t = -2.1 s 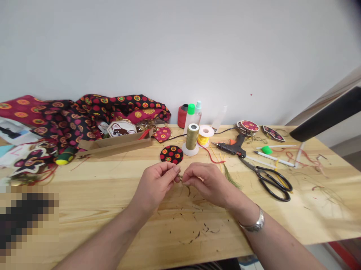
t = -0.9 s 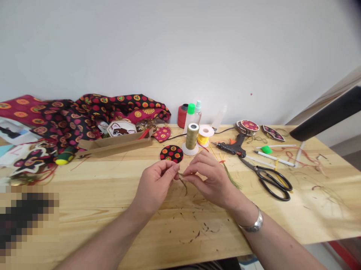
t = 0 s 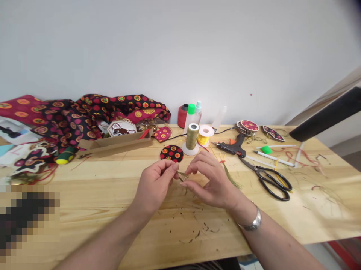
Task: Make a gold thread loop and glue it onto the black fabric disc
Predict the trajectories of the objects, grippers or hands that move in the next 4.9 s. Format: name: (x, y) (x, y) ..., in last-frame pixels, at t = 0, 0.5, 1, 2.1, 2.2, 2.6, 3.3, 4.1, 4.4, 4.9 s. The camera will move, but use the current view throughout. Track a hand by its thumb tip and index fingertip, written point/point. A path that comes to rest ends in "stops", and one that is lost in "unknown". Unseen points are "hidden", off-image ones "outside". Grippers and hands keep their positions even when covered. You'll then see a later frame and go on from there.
left hand: (179, 165)/(178, 172) (181, 166)/(179, 174) (180, 163)/(178, 170) (180, 163)/(178, 171) (179, 163)/(178, 171) (177, 166)/(177, 171) (177, 168)/(179, 173) (177, 166)/(177, 174) (181, 166)/(180, 173) (175, 162)/(179, 160)
right hand: (185, 183)/(189, 177) (186, 175)/(186, 178) (194, 168)/(192, 174) (187, 174)/(186, 178) (188, 175)/(187, 179) (186, 177)/(187, 177) (186, 176)/(188, 181) (186, 184)/(187, 189) (190, 168)/(186, 163) (189, 171)/(185, 175)

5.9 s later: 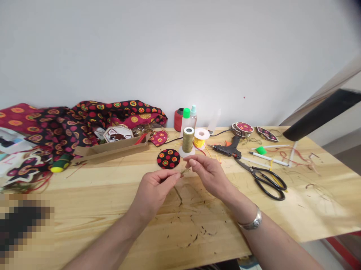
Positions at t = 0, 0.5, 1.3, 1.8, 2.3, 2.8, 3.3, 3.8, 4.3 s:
gold thread strand: (179, 179) (181, 181) (184, 173) (191, 166) (192, 167) (191, 173) (186, 174) (183, 178) (183, 178)
left hand: (181, 175)/(184, 173) (185, 180)/(187, 188) (185, 178)/(185, 187) (187, 181)/(186, 190) (185, 180)/(182, 191) (186, 187)/(186, 197) (182, 177)/(183, 176) (182, 174)/(182, 175) (184, 178)/(185, 179)
right hand: (189, 162)/(183, 163) (180, 188)/(173, 172) (192, 161)/(192, 164) (202, 149)/(202, 152) (205, 147)/(205, 152) (197, 157)/(201, 163) (190, 168)/(190, 171) (185, 173)/(184, 174) (184, 175)/(183, 175)

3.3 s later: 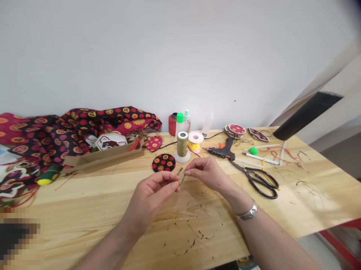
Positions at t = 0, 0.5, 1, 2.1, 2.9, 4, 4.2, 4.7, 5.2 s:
left hand: (177, 183)/(178, 181) (177, 179)/(178, 180) (179, 183)/(180, 184) (180, 183)/(181, 188) (180, 181)/(181, 186) (176, 179)/(175, 181) (176, 178)/(175, 181) (177, 180)/(177, 187) (184, 192)/(185, 200)
right hand: (185, 172)/(185, 176) (180, 178)/(179, 178) (179, 180)/(178, 180) (181, 170)/(179, 178) (181, 178)/(182, 182) (188, 166)/(184, 167) (185, 171)/(179, 168) (182, 176)/(184, 178) (183, 179)/(184, 184)

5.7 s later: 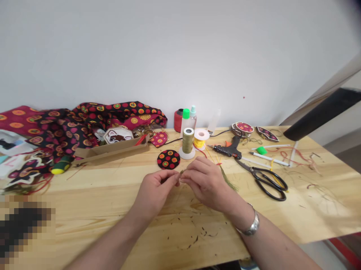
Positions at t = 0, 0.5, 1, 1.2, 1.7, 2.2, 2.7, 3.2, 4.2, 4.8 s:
gold thread strand: (181, 174) (180, 169) (175, 172) (177, 167) (178, 166) (179, 166) (190, 182) (189, 179) (178, 169) (179, 165)
left hand: (180, 176)/(182, 180) (178, 171)/(179, 175) (175, 169)/(176, 173) (175, 168)/(175, 172) (174, 171)/(175, 175) (174, 171)/(176, 173) (188, 188)/(189, 197) (185, 184)/(187, 189) (176, 171)/(178, 173) (177, 169)/(177, 173)
right hand: (187, 176)/(183, 181) (185, 174)/(182, 178) (182, 179)/(179, 183) (187, 171)/(186, 176) (187, 164)/(190, 172) (185, 171)/(189, 176) (187, 178)/(190, 180) (191, 166)/(192, 170) (183, 174)/(180, 178) (196, 159)/(193, 162)

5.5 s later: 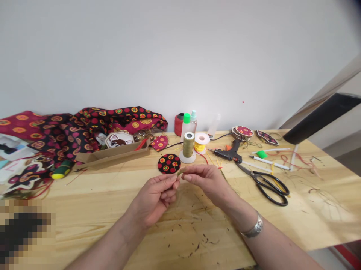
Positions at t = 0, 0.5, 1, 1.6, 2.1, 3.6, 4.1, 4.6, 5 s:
gold thread strand: (180, 174) (182, 173) (182, 173) (181, 172) (182, 173) (190, 192) (189, 187) (185, 183) (184, 186)
left hand: (180, 180)/(177, 184) (180, 180)/(177, 184) (179, 180)/(178, 183) (179, 175)/(180, 179) (179, 175)/(181, 180) (191, 194)/(189, 204) (187, 189)/(186, 196) (184, 186)/(187, 189) (186, 188)/(189, 195)
right hand: (184, 177)/(181, 172) (186, 173)/(185, 173) (186, 175)/(187, 178) (182, 179)/(184, 186) (180, 181)/(184, 188) (188, 186)/(186, 190) (196, 163)/(193, 165) (185, 178)/(184, 178) (183, 185)/(184, 184)

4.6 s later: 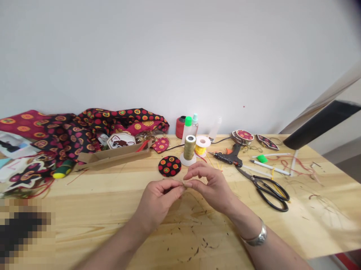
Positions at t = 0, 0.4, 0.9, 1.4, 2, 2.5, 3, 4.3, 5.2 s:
left hand: (185, 188)/(188, 192) (186, 191)/(189, 198) (183, 187)/(184, 194) (182, 184)/(184, 190) (184, 187)/(185, 194) (184, 185)/(186, 192) (179, 180)/(179, 183) (187, 192)/(189, 196) (178, 190)/(184, 193)
right hand: (186, 181)/(185, 181) (184, 188)/(185, 187) (191, 173)/(187, 175) (184, 182)/(187, 186) (185, 185)/(186, 184) (185, 182)/(187, 187) (194, 169)/(192, 169) (182, 193)/(182, 186) (183, 186)/(185, 188)

